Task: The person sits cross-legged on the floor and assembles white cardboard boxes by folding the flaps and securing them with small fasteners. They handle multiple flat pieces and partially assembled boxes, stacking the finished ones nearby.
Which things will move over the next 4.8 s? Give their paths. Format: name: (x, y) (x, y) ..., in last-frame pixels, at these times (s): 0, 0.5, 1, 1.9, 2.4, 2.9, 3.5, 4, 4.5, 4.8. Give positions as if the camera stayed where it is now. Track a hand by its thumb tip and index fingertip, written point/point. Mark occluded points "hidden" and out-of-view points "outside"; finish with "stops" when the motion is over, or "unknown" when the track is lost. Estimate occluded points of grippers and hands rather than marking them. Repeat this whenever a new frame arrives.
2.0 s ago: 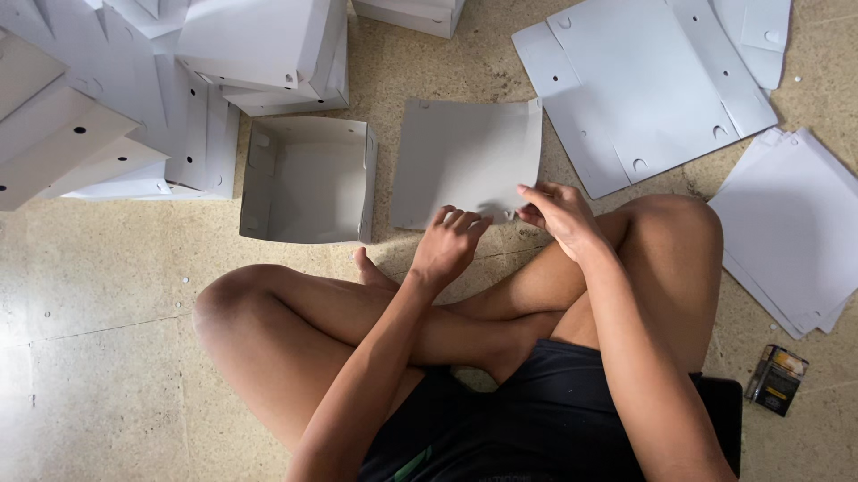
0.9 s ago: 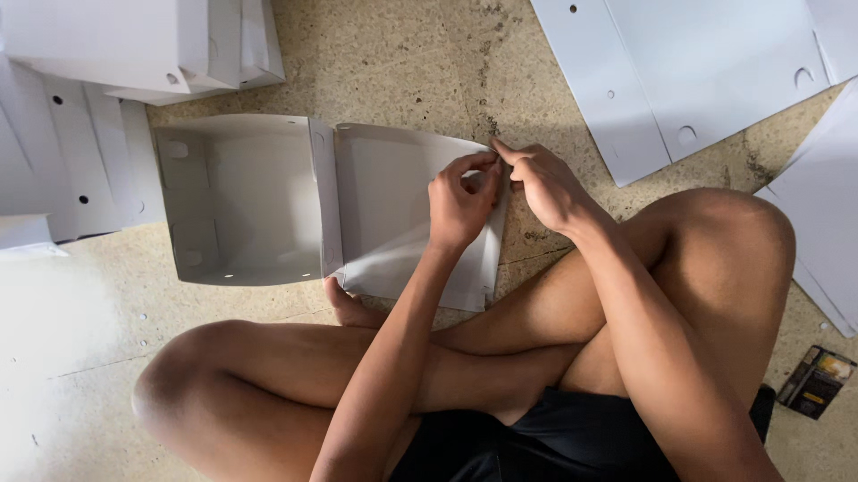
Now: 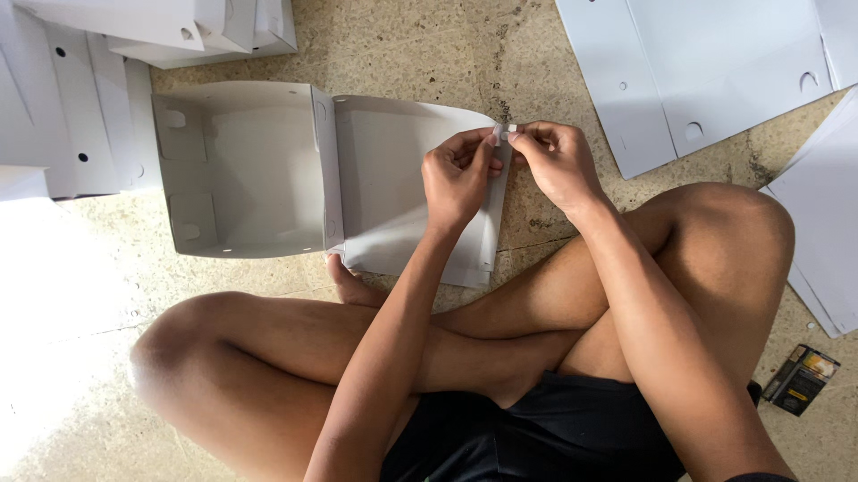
shallow white cardboard box lid: (410, 187) (412, 194) (416, 189) (419, 192) (462, 124) (433, 95) (404, 107) (400, 117) stops
left hand: (489, 139)/(493, 132) (501, 149)/(496, 145) (490, 143)/(500, 142) (507, 164)/(511, 137) (509, 237)/(513, 205) (482, 186)/(481, 184) (489, 181)/(483, 169) stops
right hand: (513, 137)/(508, 136) (508, 141)/(505, 140) (512, 140)/(515, 137) (512, 140)/(513, 141) (534, 133)/(553, 130) (482, 197)/(488, 172) (500, 163)/(497, 151) (497, 170)/(495, 174) (496, 168)/(492, 171) (494, 168)/(487, 174)

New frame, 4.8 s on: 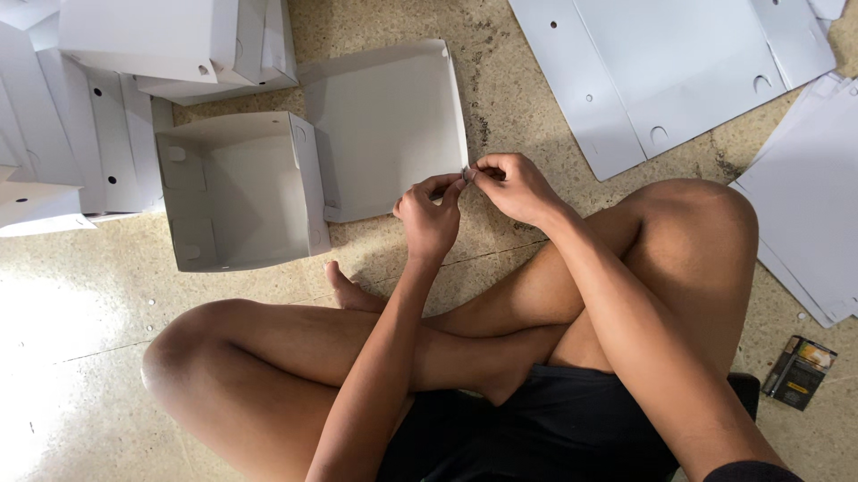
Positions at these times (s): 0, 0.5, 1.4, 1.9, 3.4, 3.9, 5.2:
shallow white cardboard box lid: (385, 130) (384, 135) (382, 137) (385, 140) (377, 146) (388, 138) (422, 107)
left hand: (465, 181)/(464, 177) (456, 183)/(462, 180) (461, 179)/(462, 175) (458, 181)/(461, 179) (466, 189)/(463, 177) (460, 181)/(456, 172) (440, 170)/(441, 158)

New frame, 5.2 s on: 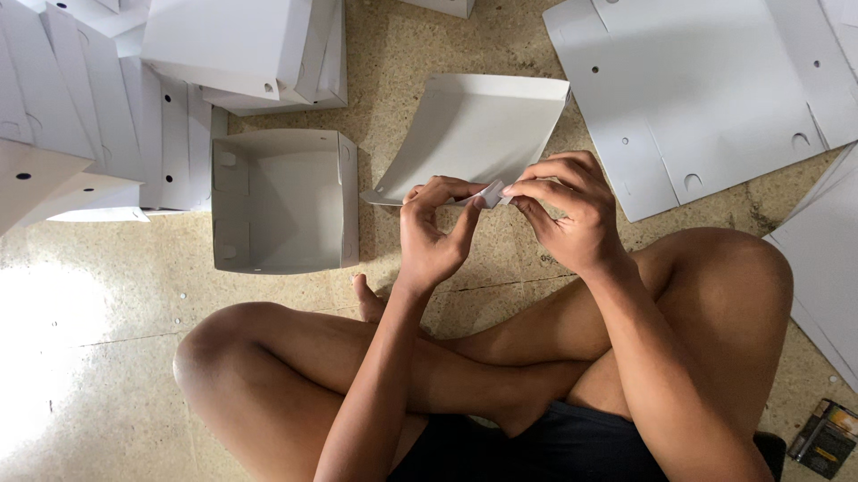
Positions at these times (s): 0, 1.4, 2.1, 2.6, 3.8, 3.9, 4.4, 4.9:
shallow white cardboard box lid: (472, 139) (452, 137) (457, 210) (441, 225) (438, 221) stops
left hand: (482, 199)/(485, 188) (486, 214)/(490, 207) (513, 249)/(510, 255) (513, 156)/(515, 172) (513, 176)/(511, 166) (505, 169)/(507, 165) (497, 176)/(500, 171) (505, 179)/(499, 174)
right hand: (511, 191)/(508, 193) (500, 218)/(499, 215) (538, 181)/(547, 172) (531, 192)/(532, 178) (525, 181)/(517, 173) (520, 178)/(513, 170) stops

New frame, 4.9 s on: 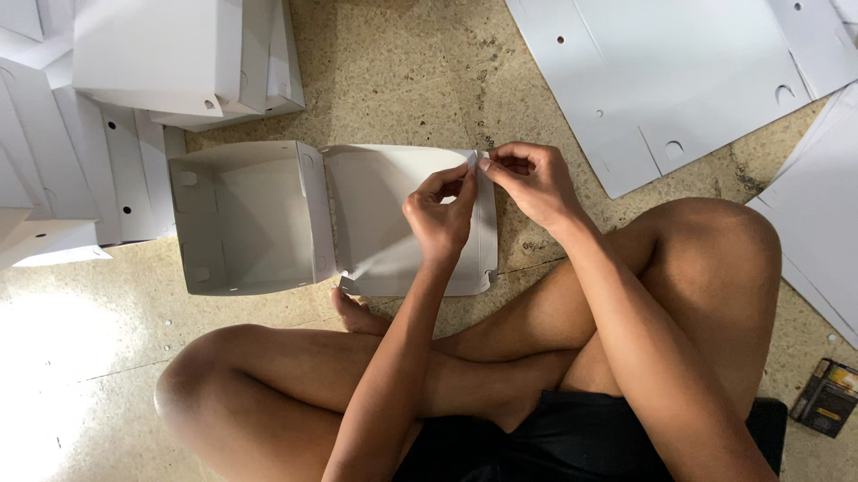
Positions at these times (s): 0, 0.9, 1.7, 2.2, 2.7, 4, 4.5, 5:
shallow white cardboard box lid: (405, 220) (407, 219) (406, 218) (425, 212) (391, 169) (376, 162) (388, 167) (387, 170)
left hand: (472, 172)/(465, 166) (462, 167)/(470, 162) (468, 157)/(471, 153) (479, 217)/(466, 184) (459, 241)/(459, 240) (454, 220)/(446, 208) (460, 222)/(455, 229) (456, 224)/(452, 226)
right hand: (484, 163)/(484, 161) (480, 168)/(481, 158) (478, 168)/(479, 158) (508, 164)/(512, 157) (456, 213)/(467, 224) (460, 214)/(457, 178) (467, 220)/(465, 215) (461, 222)/(463, 224)

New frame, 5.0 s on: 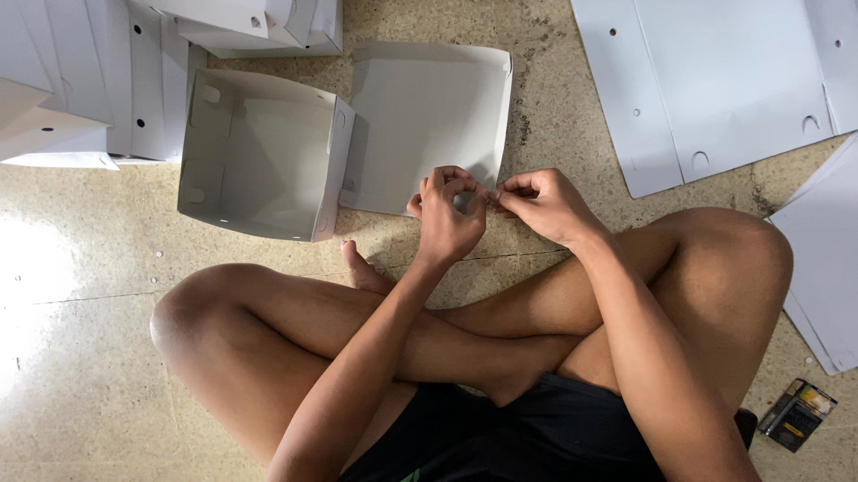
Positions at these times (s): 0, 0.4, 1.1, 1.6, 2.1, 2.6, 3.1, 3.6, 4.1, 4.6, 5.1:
shallow white cardboard box lid: (426, 129) (419, 126) (421, 117) (418, 120) (418, 122) (410, 121) (410, 122) (412, 125) (427, 140) (459, 139) (473, 156)
left hand: (486, 195)/(481, 197) (486, 184)/(477, 169) (485, 192)/(482, 187) (480, 191)/(479, 185) (482, 187)/(483, 188) (474, 184)/(477, 182) (477, 188)/(483, 178) (481, 190)/(480, 183) (495, 218)/(503, 208) (507, 249)/(504, 240) (470, 231)/(476, 226)
right hand: (492, 193)/(492, 197) (497, 187)/(492, 185) (494, 185)/(493, 184) (489, 185)/(487, 184) (486, 186)/(488, 186) (489, 188)/(484, 188) (488, 185)/(486, 182) (495, 194)/(490, 189) (508, 185)/(516, 200) (540, 141)/(569, 91) (545, 163)/(594, 136)

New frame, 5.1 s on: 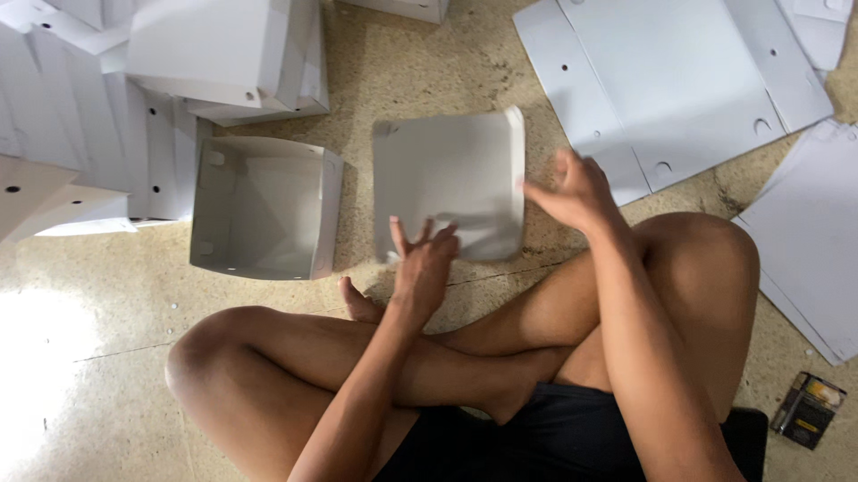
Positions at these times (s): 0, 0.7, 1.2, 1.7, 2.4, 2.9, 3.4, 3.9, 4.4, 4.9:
shallow white cardboard box lid: (448, 187) (446, 166) (428, 158) (424, 156) (415, 151) (400, 136) stops
left hand: (453, 256)/(458, 250) (456, 246)/(481, 221) (491, 252)/(486, 227) (473, 223)/(475, 229) (479, 227)/(472, 208) (471, 211)/(462, 191) (462, 209)/(466, 197) (461, 203)/(464, 194) (463, 208)/(466, 195) (466, 210)/(465, 199)
right hand: (513, 187)/(557, 159) (518, 201)/(526, 210) (486, 215)/(496, 210) (487, 215)/(492, 207) (480, 212)/(482, 201) (471, 200)/(466, 181) (474, 205)/(476, 183) (473, 205)/(476, 178) stops

